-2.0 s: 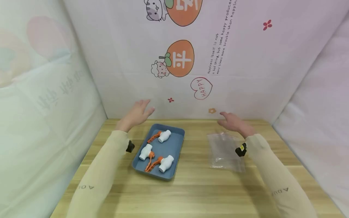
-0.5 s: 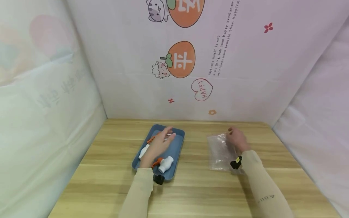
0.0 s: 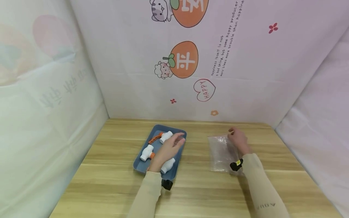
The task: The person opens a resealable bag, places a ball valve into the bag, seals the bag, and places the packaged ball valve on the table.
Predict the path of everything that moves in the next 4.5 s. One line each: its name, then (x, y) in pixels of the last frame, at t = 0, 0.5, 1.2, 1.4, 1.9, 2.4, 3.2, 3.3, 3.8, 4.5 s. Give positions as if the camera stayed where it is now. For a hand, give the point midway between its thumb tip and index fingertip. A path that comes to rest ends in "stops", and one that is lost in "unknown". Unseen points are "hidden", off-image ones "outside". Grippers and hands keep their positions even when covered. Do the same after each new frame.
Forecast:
clear resealable plastic bag: (225, 154) (222, 151) (201, 148) (195, 149) (189, 151) (182, 147) (178, 142) (179, 141) (180, 137) (176, 138)
left hand: (188, 137) (191, 139) (189, 136) (185, 135) (180, 134) (183, 137) (183, 138) (183, 137) (188, 139) (192, 146)
right hand: (233, 133) (225, 131) (205, 128) (198, 131) (186, 141) (184, 144) (183, 147) (183, 146) (187, 138) (188, 140)

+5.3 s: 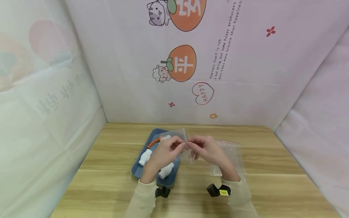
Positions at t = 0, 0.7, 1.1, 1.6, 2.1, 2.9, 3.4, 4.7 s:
clear resealable plastic bag: (177, 145) (188, 146) (190, 152) (190, 151) (190, 150) (191, 148) (190, 149) (187, 152)
left hand: (189, 147) (190, 154) (190, 152) (190, 150) (189, 150) (194, 155) (191, 153) (191, 152)

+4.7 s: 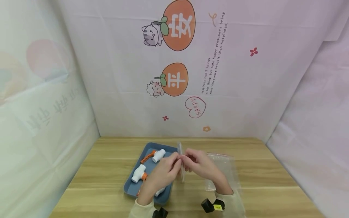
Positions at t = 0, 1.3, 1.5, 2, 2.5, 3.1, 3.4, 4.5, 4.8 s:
left hand: (185, 164) (188, 165) (188, 164) (188, 164) (187, 164) (185, 163) (185, 163) (180, 167) (178, 168)
right hand: (185, 162) (190, 160) (190, 159) (191, 158) (191, 159) (192, 157) (193, 157) (196, 153) (197, 153)

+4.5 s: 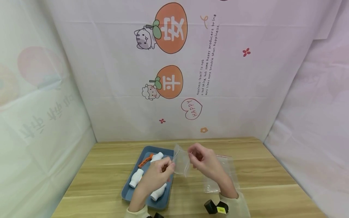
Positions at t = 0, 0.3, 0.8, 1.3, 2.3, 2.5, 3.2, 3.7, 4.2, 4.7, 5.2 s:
clear resealable plastic bag: (182, 162) (183, 163) (184, 169) (187, 164) (179, 164) (179, 164) (176, 165) (173, 168) (163, 170) (147, 169) (133, 172)
left hand: (176, 170) (174, 171) (171, 177) (180, 165) (184, 162) (183, 161) (184, 160) (182, 163) (172, 161) (155, 160) (140, 160)
right hand: (192, 155) (193, 154) (195, 157) (194, 154) (187, 154) (188, 153) (189, 152) (189, 153) (189, 153) (182, 160) (173, 167)

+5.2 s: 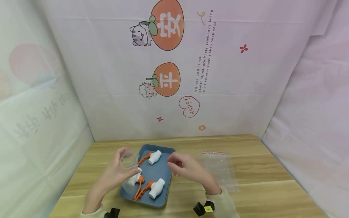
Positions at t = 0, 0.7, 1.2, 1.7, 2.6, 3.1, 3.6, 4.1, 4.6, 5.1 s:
clear resealable plastic bag: (130, 171) (117, 169) (114, 172) (112, 172) (113, 173) (115, 174) (117, 176) (121, 178) (129, 178) (134, 179)
white ball valve with orange handle: (156, 188) (156, 188) (154, 190) (154, 191) (154, 188) (154, 186) (155, 183) (159, 177) (161, 172) (161, 168)
left hand: (137, 159) (123, 156) (122, 157) (121, 158) (121, 158) (124, 159) (127, 160) (131, 160) (139, 162) (145, 164)
right hand: (170, 166) (160, 179) (155, 189) (155, 192) (156, 191) (158, 188) (157, 183) (160, 176) (163, 169) (164, 164)

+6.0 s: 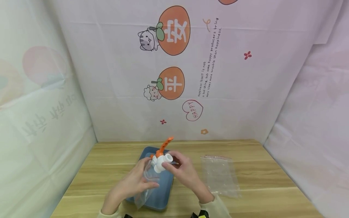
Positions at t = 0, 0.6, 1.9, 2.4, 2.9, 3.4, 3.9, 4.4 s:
clear resealable plastic bag: (146, 183) (145, 182) (152, 188) (155, 188) (153, 188) (150, 186) (153, 184) (160, 185)
white ball valve with orange handle: (162, 162) (160, 166) (159, 170) (159, 173) (160, 176) (159, 176) (162, 174) (164, 173)
left hand: (158, 171) (157, 170) (162, 171) (157, 162) (160, 172) (157, 169) (160, 168) (162, 167)
right hand: (167, 160) (164, 163) (161, 168) (163, 168) (164, 170) (165, 168) (174, 182) (177, 177)

